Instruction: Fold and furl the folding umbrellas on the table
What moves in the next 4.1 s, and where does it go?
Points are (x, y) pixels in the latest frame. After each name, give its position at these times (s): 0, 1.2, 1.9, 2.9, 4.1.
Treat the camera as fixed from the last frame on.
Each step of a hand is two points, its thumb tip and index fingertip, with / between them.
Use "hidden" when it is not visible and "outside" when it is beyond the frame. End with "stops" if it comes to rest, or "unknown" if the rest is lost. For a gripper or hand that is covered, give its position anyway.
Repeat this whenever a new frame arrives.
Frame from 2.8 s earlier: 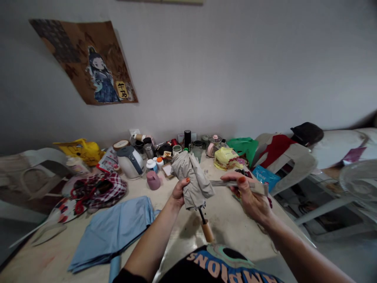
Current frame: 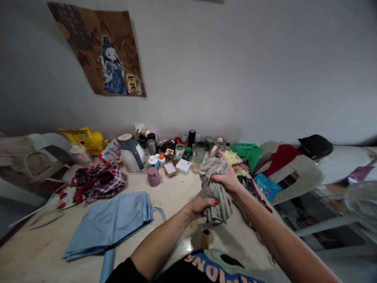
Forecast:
gray folding umbrella with wooden handle: (214, 191) (223, 188) (222, 186) (234, 201) (231, 201)
left hand: (217, 203)/(221, 194) (227, 207)/(220, 195) (225, 203)/(217, 189) (229, 204)/(219, 177) (221, 196)/(206, 171)
right hand: (210, 176)/(217, 151) (216, 172)/(230, 161) (214, 172)/(226, 167) (231, 184)/(234, 178) (226, 183)/(231, 177)

